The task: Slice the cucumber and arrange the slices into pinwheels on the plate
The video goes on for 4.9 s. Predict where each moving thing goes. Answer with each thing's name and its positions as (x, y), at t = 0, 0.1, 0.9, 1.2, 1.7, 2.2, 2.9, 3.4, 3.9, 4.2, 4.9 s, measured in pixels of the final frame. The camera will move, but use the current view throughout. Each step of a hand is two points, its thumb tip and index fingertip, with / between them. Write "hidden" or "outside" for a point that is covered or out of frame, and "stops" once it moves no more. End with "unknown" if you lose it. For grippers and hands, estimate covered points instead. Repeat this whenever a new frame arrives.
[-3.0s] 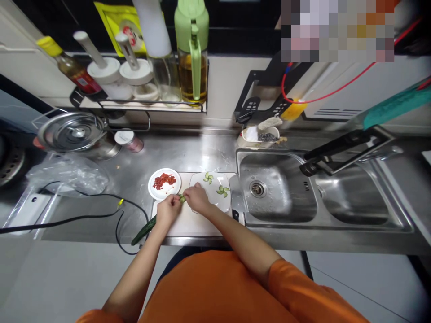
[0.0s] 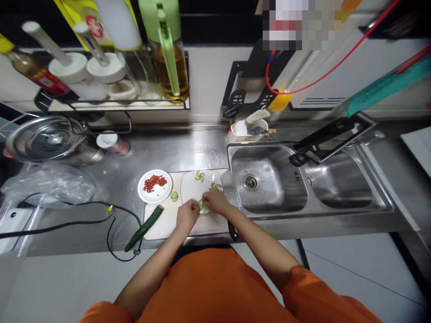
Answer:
thin cucumber slice: (174, 196) (174, 196) (174, 196) (174, 196) (174, 196) (174, 196) (174, 196) (174, 196) (176, 197) (177, 202) (186, 199)
left hand: (197, 208)/(199, 207) (197, 207)/(199, 207) (201, 208)/(204, 207) (201, 208)/(204, 208) (201, 208)/(205, 208) (200, 209)/(205, 207) (173, 200)/(171, 197) (173, 198)/(173, 197) (174, 199)/(173, 196) (176, 202)/(175, 204) (185, 193)/(186, 198)
right hand: (206, 201)/(204, 203) (206, 200)/(205, 202) (205, 201)/(205, 202) (205, 200)/(204, 202) (204, 201)/(203, 202) (205, 201)/(204, 202) (206, 204)/(204, 205) (203, 207)/(201, 208) (200, 206)/(199, 207) (197, 204)/(195, 204) (190, 195)/(188, 197)

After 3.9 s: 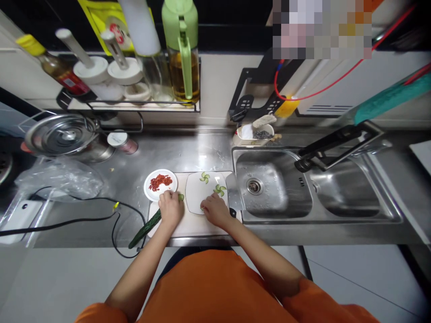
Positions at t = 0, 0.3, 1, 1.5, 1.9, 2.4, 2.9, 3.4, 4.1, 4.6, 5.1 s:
thin cucumber slice: (181, 196) (182, 202) (191, 199) (192, 193) stops
thin cucumber slice: hidden (179, 196) (179, 196) hidden hidden hidden hidden hidden (179, 196) (181, 198) (186, 200)
left hand: (179, 198)/(178, 196) (181, 202)/(180, 203) (190, 193)/(191, 198) (191, 193)/(189, 190) (189, 191)/(190, 190) (188, 192)/(190, 191) (189, 192)/(190, 190) (189, 192)/(190, 189) (178, 200)/(178, 196) (179, 200)/(178, 198) (184, 200)/(185, 200)
right hand: (205, 207)/(203, 208) (201, 205)/(199, 205) (195, 196)/(193, 197) (198, 192)/(196, 191) (198, 186)/(196, 189) (196, 189)/(196, 190) (198, 196)/(194, 191) (198, 196)/(194, 191) (202, 206)/(199, 206) (201, 209)/(198, 208) (191, 200)/(187, 198)

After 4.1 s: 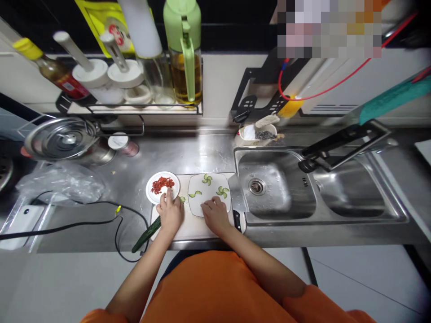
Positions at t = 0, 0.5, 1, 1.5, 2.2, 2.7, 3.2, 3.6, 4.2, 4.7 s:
thin cucumber slice: (182, 199) (183, 201) (189, 204) (195, 201) (196, 194) stops
left hand: (181, 203)/(180, 199) (182, 203)/(180, 201) (187, 204)/(188, 203) (194, 194)/(194, 203) (196, 194)/(194, 194) (192, 191)/(194, 193) stops
right hand: (205, 209)/(202, 208) (204, 212)/(201, 211) (194, 203)/(190, 201) (199, 199)/(197, 201) (200, 197)/(199, 197) (201, 193)/(199, 195) (200, 193)/(199, 195) (200, 192)/(199, 195) (199, 198)/(197, 199) (203, 198)/(199, 199)

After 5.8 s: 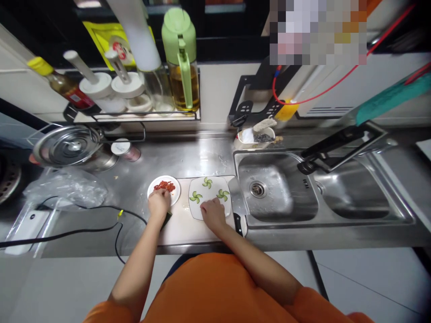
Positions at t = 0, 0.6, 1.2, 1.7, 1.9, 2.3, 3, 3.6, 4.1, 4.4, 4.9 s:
small red chili piece: (164, 192) (181, 195) (197, 197) stops
small red chili piece: hidden hidden hidden hidden hidden hidden hidden (165, 191) (165, 193) (189, 194) (208, 192)
left hand: (167, 191)/(168, 192) (178, 197)/(178, 197) (196, 199)/(196, 199) (196, 199)/(195, 199) (196, 199)/(195, 200) (195, 200)/(195, 200) (194, 200)/(195, 200) (166, 191)/(166, 189) (166, 193)/(167, 193) (188, 195)/(189, 195) (205, 191)/(205, 194)
right hand: (203, 207)/(202, 210) (204, 205)/(202, 207) (202, 198)/(199, 198) (200, 198)/(197, 198) (200, 198)/(197, 198) (199, 199)/(197, 199) (201, 199)/(198, 197) (204, 202)/(201, 200) (205, 202)/(201, 200) (203, 197)/(200, 196) (211, 191)/(208, 192)

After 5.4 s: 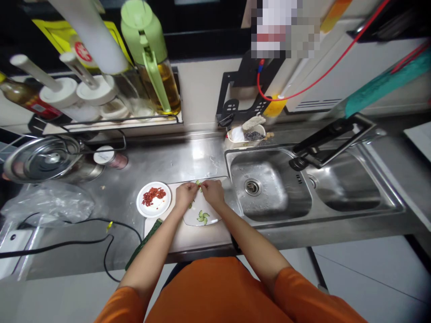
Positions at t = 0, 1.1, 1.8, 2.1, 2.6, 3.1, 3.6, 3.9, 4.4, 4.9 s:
small red chili piece: hidden hidden hidden hidden (156, 197) (157, 200) (204, 199) (214, 198) stops
left hand: (196, 186)/(197, 188) (196, 185)/(197, 190) (187, 188)/(189, 190) (159, 200)/(159, 198) (157, 198)/(158, 199) (157, 202)/(157, 202) (200, 201)/(202, 200) (213, 199)/(214, 200) stops
right hand: (204, 185)/(202, 187) (205, 186)/(201, 187) (205, 188)/(202, 188) (204, 199)/(201, 199) (202, 206)/(199, 205) (204, 209)/(201, 209) (219, 208)/(215, 207) (224, 206)/(221, 205) (222, 204)/(220, 203) (222, 202)/(219, 201)

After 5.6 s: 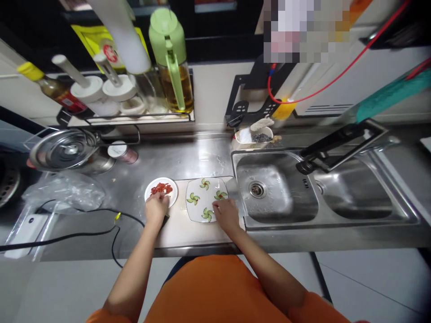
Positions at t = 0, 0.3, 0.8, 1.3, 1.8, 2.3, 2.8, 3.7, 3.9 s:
small red chili piece: hidden (163, 193) (186, 203) (207, 213) stops
left hand: (166, 196)/(165, 195) (168, 194)/(167, 194) (184, 206)/(185, 205) (206, 215)/(206, 215) (207, 216)/(207, 217) (206, 215)/(208, 216) (206, 216)/(207, 215) (205, 216)/(206, 216) (203, 215)/(204, 214)
right hand: (215, 205)/(213, 205) (215, 205)/(212, 206) (211, 208)/(209, 208) (212, 213)/(211, 214) stops

